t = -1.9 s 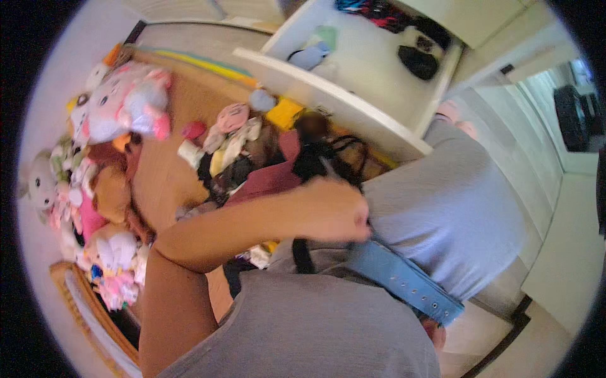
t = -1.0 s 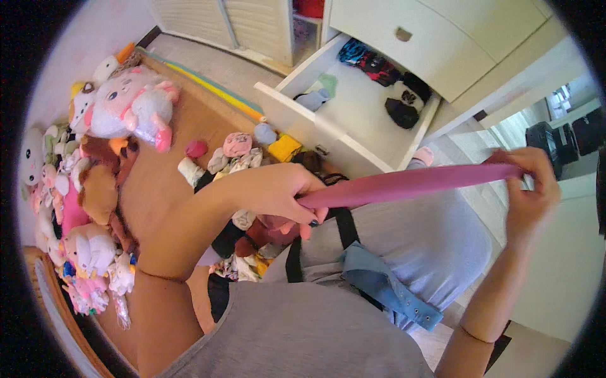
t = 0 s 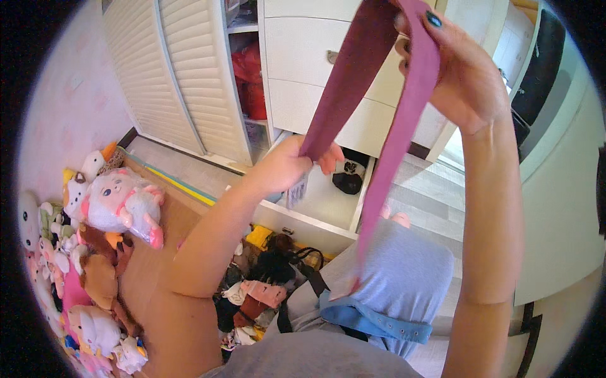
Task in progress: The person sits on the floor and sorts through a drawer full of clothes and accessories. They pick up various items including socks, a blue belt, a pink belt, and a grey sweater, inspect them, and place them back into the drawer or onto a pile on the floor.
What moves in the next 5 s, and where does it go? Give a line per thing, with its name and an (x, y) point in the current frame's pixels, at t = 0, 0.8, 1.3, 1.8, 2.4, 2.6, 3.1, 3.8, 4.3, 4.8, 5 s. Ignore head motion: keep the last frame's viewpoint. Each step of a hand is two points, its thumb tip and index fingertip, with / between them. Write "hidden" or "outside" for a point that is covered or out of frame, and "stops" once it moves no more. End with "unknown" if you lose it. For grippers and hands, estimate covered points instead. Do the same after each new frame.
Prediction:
mauve fabric belt: (402, 57) (419, 110) (430, 144) (403, 294) (389, 297) (392, 299) (388, 308) (395, 315) (394, 315) (391, 292) (363, 290)
left hand: (318, 166)/(340, 157) (388, 153)/(418, 175) (404, 195)/(419, 215) (355, 278)/(351, 286) (344, 276)/(347, 273) (339, 277)/(343, 274) (330, 291)/(328, 278) (335, 317)/(342, 311) (332, 309)/(335, 303) (343, 292)/(348, 277) (337, 287)/(345, 278)
right hand: (451, 21)/(404, 10) (461, 4)/outside (506, 64)/(495, 51) (474, 316)/(479, 306) (457, 312)/(451, 307) (469, 317)/(467, 312) (464, 329)/(468, 322) (474, 328)/(478, 322) (475, 330)/(477, 324) (428, 312)/(434, 299) (378, 308)/(375, 285)

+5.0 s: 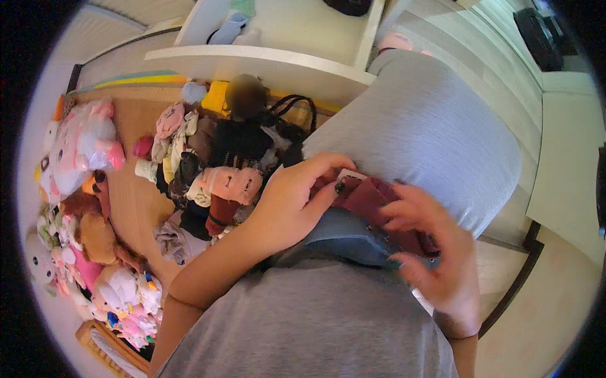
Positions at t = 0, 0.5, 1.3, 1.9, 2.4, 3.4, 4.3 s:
mauve fabric belt: (379, 204) (402, 225) (412, 210) stops
peach-pink patterned sock bundle: (230, 184) (230, 184) (236, 184) (335, 2) (341, 25) (314, 22) (314, 22)
thick black sock bundle: (241, 141) (241, 141) (241, 141) (241, 141) (241, 141) (226, 127) (314, 48)
left hand: (331, 186)/(344, 167) (361, 227)/(368, 202) (240, 190)/(242, 168) (310, 22)/(323, 11) (327, 23)/(315, 22) (195, 126)/(202, 103) (205, 219)/(199, 224)
right hand: (404, 253)/(404, 203) (405, 257)/(415, 208) (466, 194)/(461, 138) (386, 17)/outside (407, 40)/(395, 28) (368, 67)/(344, 50) (336, 37)/(326, 24)

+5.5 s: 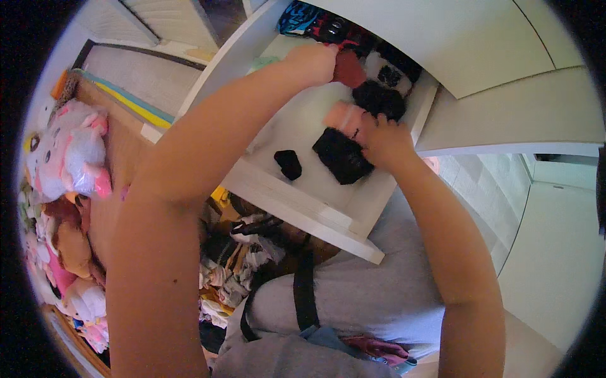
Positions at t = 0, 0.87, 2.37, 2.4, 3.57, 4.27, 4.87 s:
rust-red sock bundle: (347, 68) (388, 103) (380, 95) stops
charcoal patterned wool socks: (177, 253) (177, 253) (177, 253) (177, 253) (153, 277) (217, 237) (240, 214)
left hand: (324, 69)/(328, 57) (378, 92)/(392, 91) (149, 205)/(156, 196) (150, 222)/(153, 211) (131, 268)/(146, 253) (192, 241)/(162, 199) (214, 223)/(210, 201)
right hand: (372, 141)/(371, 118) (371, 140)/(374, 129) (353, 166)/(338, 150) (352, 168)/(336, 151) (347, 168)/(330, 151) (234, 269)/(224, 202) (261, 252)/(239, 213)

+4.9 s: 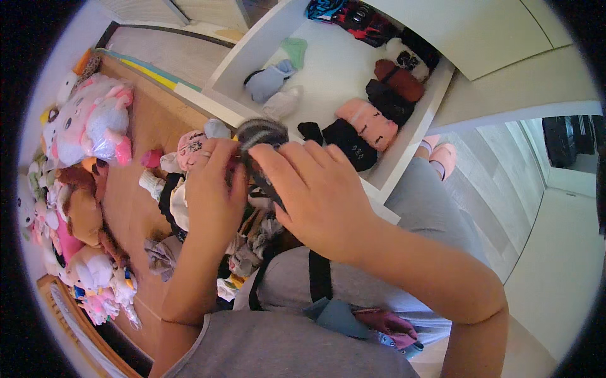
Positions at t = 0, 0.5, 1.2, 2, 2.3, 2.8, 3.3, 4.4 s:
thick black sock bundle: (350, 145) (350, 145) (350, 145) (363, 133) (369, 128) (367, 134) stops
charcoal patterned wool socks: (265, 159) (341, 88) (409, 80) (353, 139) (332, 146) (326, 154) (336, 155) (339, 152)
small black sock: (311, 132) (311, 132) (304, 141) (269, 67) stops
left hand: (238, 170)/(238, 147) (299, 65)/(302, 50) (294, 139)/(303, 137) (348, 135)/(358, 123) (346, 131)/(355, 122) (363, 103)/(369, 85) (389, 141)/(402, 119) (413, 67)/(407, 42)
right hand: (282, 193)/(267, 147) (354, 113)/(343, 60) (424, 90)/(429, 75) (376, 153)/(373, 130) (347, 152)/(348, 147) (344, 165)/(343, 162) (346, 182)/(348, 183) (332, 186)/(333, 185)

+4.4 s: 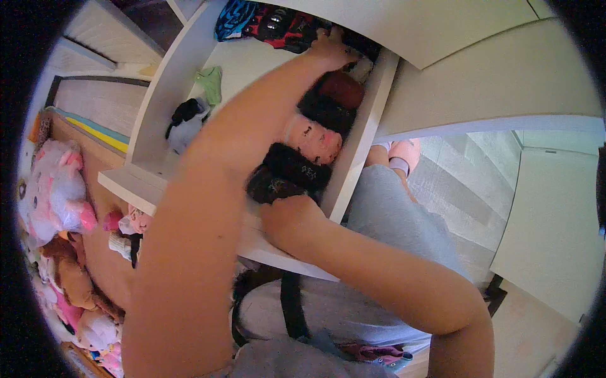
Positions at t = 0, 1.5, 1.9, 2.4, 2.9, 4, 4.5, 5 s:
black and brown knit socks: hidden hidden hidden hidden (175, 256) (201, 237) (166, 282) (186, 223)
black knit socks with tan stripes: (206, 268) (206, 268) (206, 268) (206, 268) (206, 268) hidden hidden (188, 256)
left hand: (350, 60)/(339, 32) (245, 30)/(257, 10) (260, 34)/(279, 16) (90, 204)/(93, 188) (203, 262)/(188, 238) (221, 235)/(208, 213) (199, 270)/(174, 239) (188, 266)/(184, 245)
right hand: (277, 226)/(279, 223) (262, 221)/(261, 212) (258, 226)/(258, 217) (241, 207)/(231, 201) (212, 235)/(194, 237) (220, 224)/(206, 225) (196, 268)/(193, 242) (219, 201)/(216, 168)

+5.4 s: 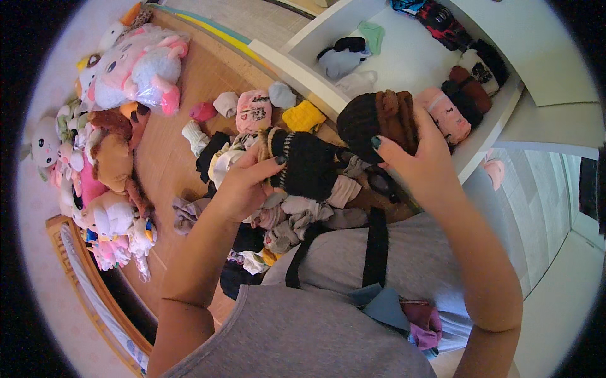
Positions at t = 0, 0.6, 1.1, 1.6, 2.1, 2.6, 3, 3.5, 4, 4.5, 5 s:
black and brown knit socks: (377, 125) (319, 161) (324, 155) (324, 155) (324, 155) (324, 155) (324, 155) hidden hidden hidden hidden
black knit socks with tan stripes: (301, 163) (293, 163) (296, 150) (296, 150) (296, 150) (296, 150) (296, 150) hidden hidden hidden hidden
grey bunny sock: (284, 232) (284, 232) (286, 233) (268, 215) (270, 209) (326, 191) (503, 283) (489, 322) (485, 331) (445, 339) (445, 339)
grey bunny sock: (308, 209) (308, 209) (308, 209) (286, 194) (276, 189) (324, 158) (517, 240) (513, 312) (500, 318) (478, 312) (478, 338)
left hand: (277, 157)/(284, 138) (286, 178)/(278, 159) (277, 246)/(276, 223) (256, 224)/(253, 201) (264, 192)/(253, 188) (312, 207)/(302, 180) (458, 224)/(465, 213) (469, 201)/(484, 203) (474, 310)/(499, 312) (477, 302)/(494, 294) (477, 286)/(486, 284)
right hand: (379, 141)/(388, 109) (329, 172)/(332, 150) (340, 192)/(338, 175) (290, 209)/(292, 187) (283, 214)/(277, 179) (338, 219)/(318, 178) (528, 296)/(532, 277) (523, 363)/(529, 352) (492, 356)/(500, 354) (490, 331)/(493, 331) (500, 354)/(504, 353)

